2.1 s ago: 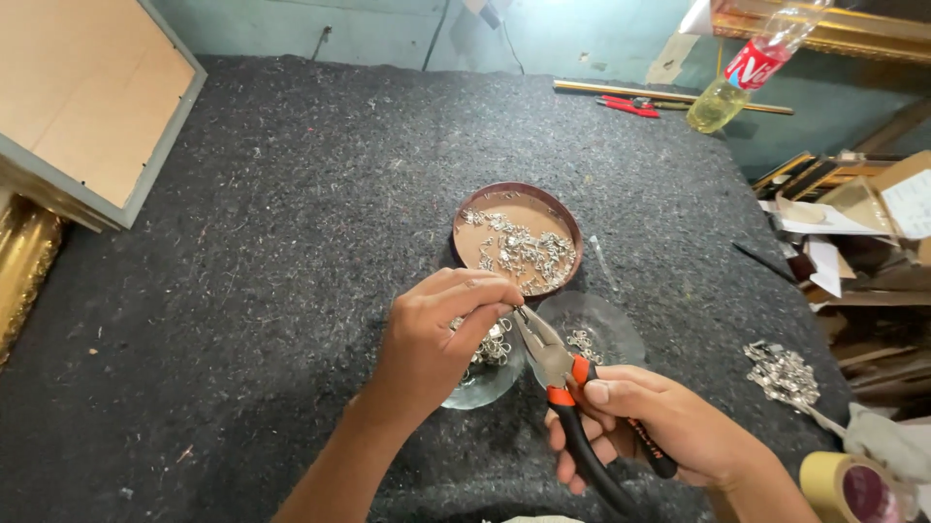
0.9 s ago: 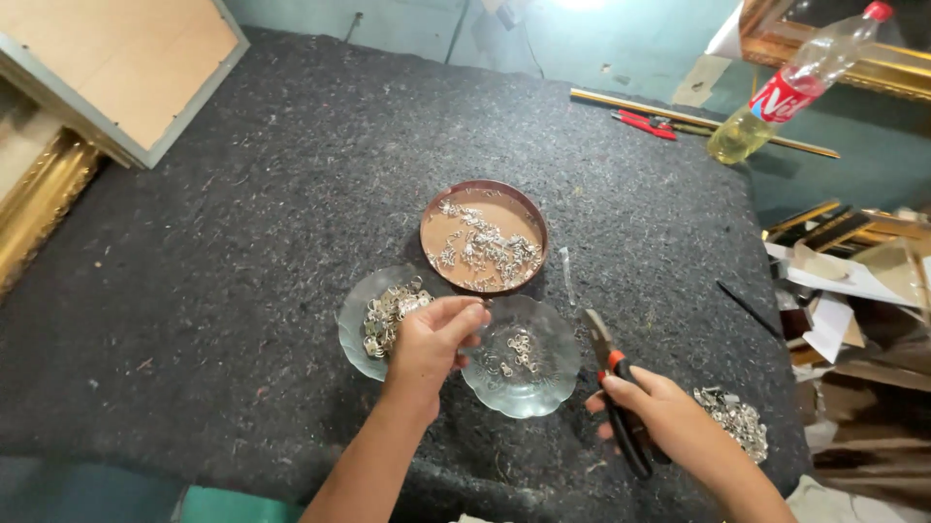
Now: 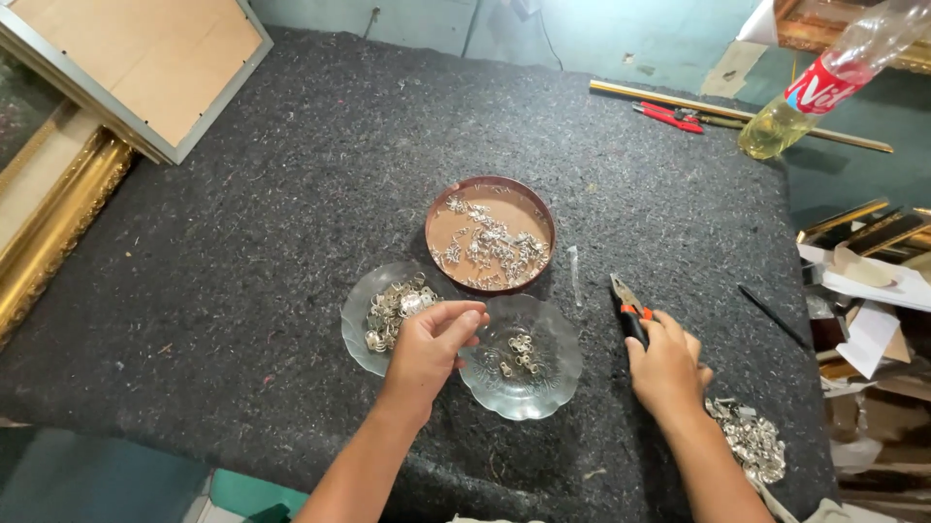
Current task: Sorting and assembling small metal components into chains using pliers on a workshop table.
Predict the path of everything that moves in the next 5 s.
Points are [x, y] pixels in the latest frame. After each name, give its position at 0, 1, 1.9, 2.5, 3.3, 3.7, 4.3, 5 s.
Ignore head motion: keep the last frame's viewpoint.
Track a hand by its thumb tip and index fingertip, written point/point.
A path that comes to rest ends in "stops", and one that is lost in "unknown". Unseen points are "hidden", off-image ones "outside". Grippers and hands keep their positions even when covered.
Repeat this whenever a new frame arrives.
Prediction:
small metal ring hanger: hidden hidden hidden [498, 196] [497, 214] [511, 220] [499, 295] [547, 355]
left hand: [478, 317]/[484, 308] [504, 222]/[498, 220] [502, 207]/[497, 203] [494, 187]/[491, 188] [501, 198]/[503, 195] [512, 221]/[499, 224] [501, 305]/[494, 306] [541, 363]/[533, 361]
right hand: [632, 339]/[642, 325] [625, 337]/[633, 318] [627, 332]/[635, 314] [627, 328]/[636, 311] [632, 330]/[638, 310] [628, 339]/[639, 317] [608, 324]/[608, 310] [562, 360]/[559, 390]

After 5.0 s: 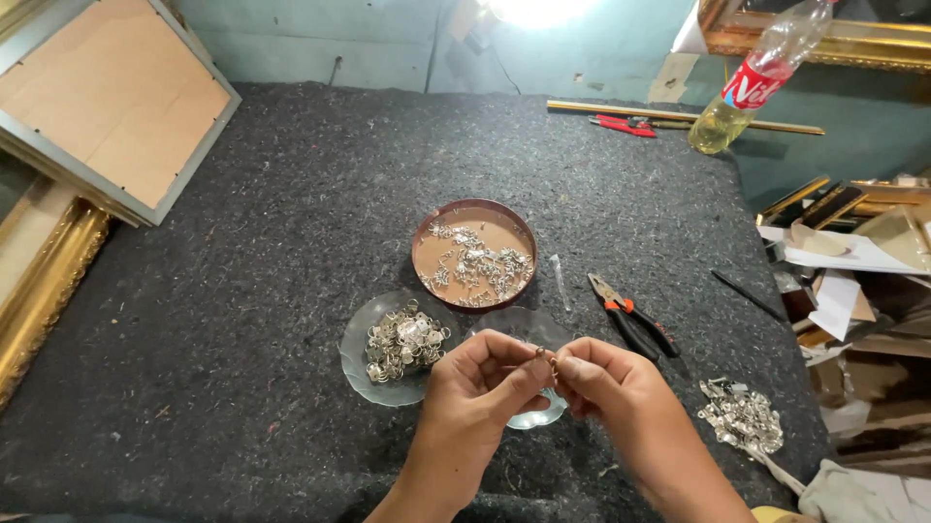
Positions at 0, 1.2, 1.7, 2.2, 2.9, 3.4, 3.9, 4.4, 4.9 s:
small metal ring hanger: [550, 357] [560, 358] [562, 360] [566, 367] [558, 359] [558, 363] [556, 379] [556, 383] [564, 372]
left hand: [545, 365]/[538, 365] [541, 363]/[544, 359] [542, 381]/[543, 379] [542, 391]/[547, 383] [531, 358]/[522, 340] [540, 354]/[538, 369] [546, 374]/[543, 384] [551, 380]/[535, 391] [543, 378]/[560, 373]
right hand: [564, 361]/[565, 390] [570, 362]/[577, 381] [574, 360]/[583, 386] [572, 369]/[577, 390] [578, 358]/[581, 376] [578, 371]/[559, 374] [559, 395]/[543, 369] [559, 397]/[555, 385] [565, 384]/[595, 404]

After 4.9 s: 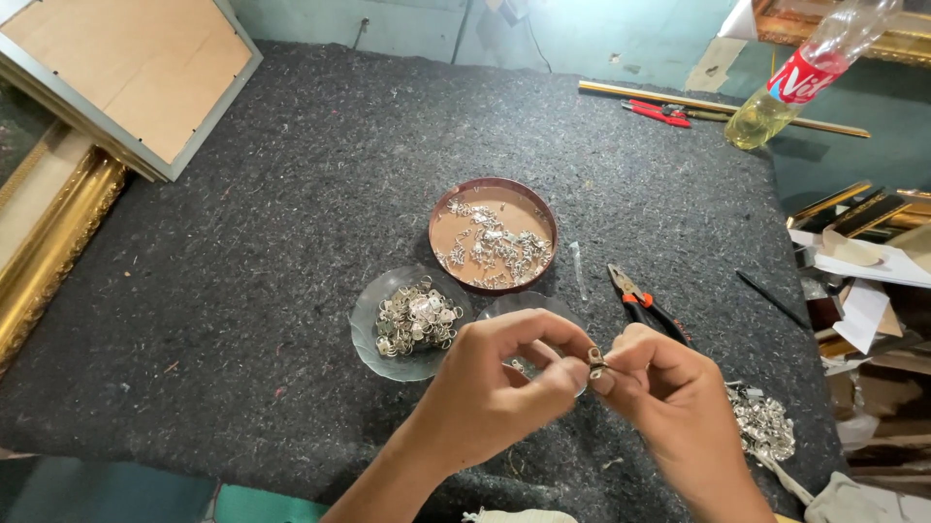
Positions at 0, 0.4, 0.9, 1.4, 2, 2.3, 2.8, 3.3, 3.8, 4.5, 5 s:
small metal ring hanger: [595, 363] [596, 373] [600, 376] [600, 374] [589, 350] [597, 352] [583, 346] [579, 338] [589, 332] [586, 342] [588, 343]
left hand: [578, 369]/[593, 365] [604, 393]/[598, 371] [605, 392]/[592, 379] [595, 373]/[587, 374] [578, 357]/[578, 349] [586, 353]/[596, 348] [582, 357]/[601, 366] [570, 357]/[578, 352] [587, 346]/[580, 344] [579, 344]/[571, 351] [575, 349]/[580, 352]
right hand: [593, 375]/[622, 398] [594, 385]/[617, 405] [594, 392]/[623, 406] [590, 378]/[605, 403] [592, 369]/[585, 374] [615, 334]/[617, 376] [590, 331]/[591, 355] [591, 337]/[578, 351] [606, 341]/[597, 357] [592, 347]/[586, 361] [602, 342]/[598, 365]

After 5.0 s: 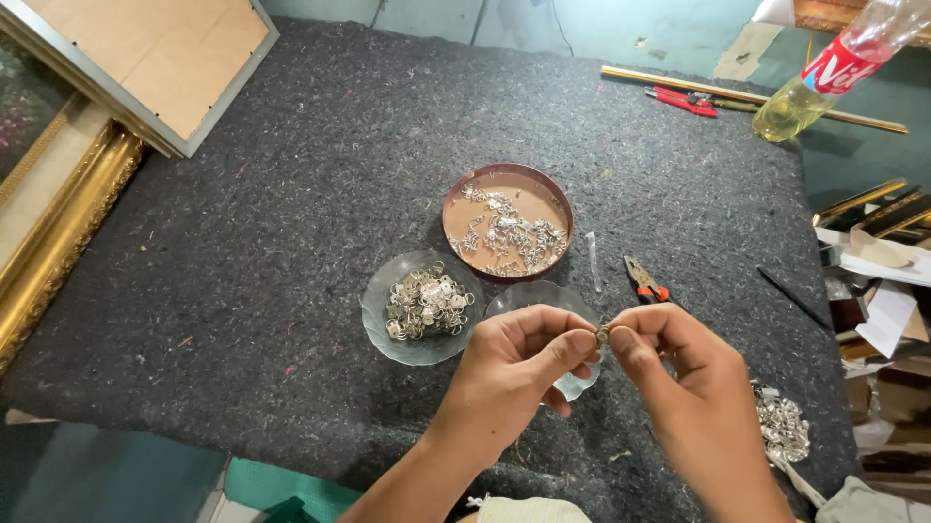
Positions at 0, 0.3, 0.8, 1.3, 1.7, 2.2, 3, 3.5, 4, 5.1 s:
small metal ring hanger: [604, 333] [599, 331] [591, 329] [595, 330] [612, 346] [612, 349] [603, 350] [597, 351] [599, 332] [597, 324]
left hand: [591, 338]/[595, 342] [588, 330]/[589, 350] [583, 327]/[590, 351] [587, 329]/[590, 353] [602, 346]/[592, 357] [603, 349]/[609, 343] [600, 365]/[610, 355] [593, 349]/[586, 343] [596, 335]/[589, 344] [593, 337]/[591, 328]
right hand: [618, 332]/[613, 356] [611, 338]/[602, 335] [607, 340]/[591, 340] [612, 342]/[599, 348] [627, 337]/[619, 370] [617, 331]/[644, 371] [599, 357]/[628, 375] [604, 324]/[605, 354] [614, 329]/[609, 351] [617, 333]/[597, 332]

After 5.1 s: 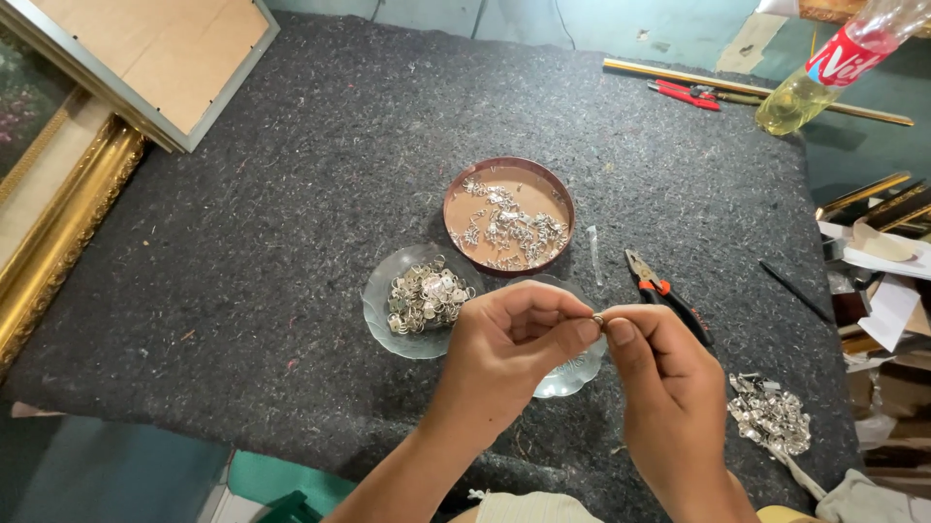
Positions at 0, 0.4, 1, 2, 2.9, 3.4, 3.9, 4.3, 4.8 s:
pliers with orange and black handles: [658, 293] [658, 293] [658, 293] [658, 293] [658, 293] [658, 293] [658, 293] [694, 283] [786, 251]
small metal ring hanger: [598, 318] [595, 317] [601, 314] [612, 310] [610, 305] [621, 316] [562, 292] [546, 304] [522, 319]
left hand: [594, 331]/[592, 322] [595, 327]/[586, 318] [597, 320]/[591, 300] [614, 327]/[604, 334] [607, 319]/[603, 315] [614, 330]/[617, 326] [557, 302]/[556, 302] [531, 317]/[543, 304] [513, 322]/[516, 322]
right hand: [619, 327]/[598, 327] [619, 323]/[594, 323] [617, 306]/[612, 341] [637, 312]/[621, 310] [632, 306]/[613, 310] [639, 309]/[626, 325] [663, 325]/[656, 324] [644, 325]/[666, 299] [689, 281]/[669, 293]

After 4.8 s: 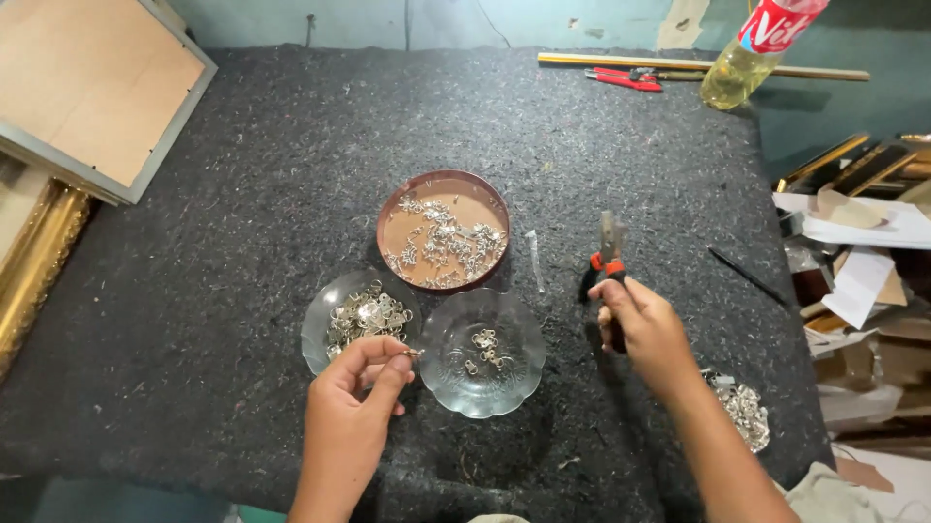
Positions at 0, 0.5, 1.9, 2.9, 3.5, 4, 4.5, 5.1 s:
pliers with orange and black handles: [610, 276] [616, 292] [256, 459] [452, 414] [576, 383] [577, 312] [587, 281] [587, 281]
small metal ring hanger: [415, 353] [446, 337] [263, 350] [343, 315] [425, 336] hidden hidden hidden
left hand: [403, 359]/[410, 356] [434, 342]/[444, 339] [248, 343]/[272, 353] [330, 320]/[345, 323] [408, 345]/[429, 338] [434, 354]/[429, 349] [394, 325]/[403, 322] [433, 269]/[435, 269]
right hand: [609, 286]/[593, 300] [613, 297]/[616, 323] [324, 445]/[309, 491] [462, 405]/[441, 446] [566, 376]/[548, 395] [565, 338]/[575, 345] [581, 303]/[588, 284] [570, 298]/[580, 284]

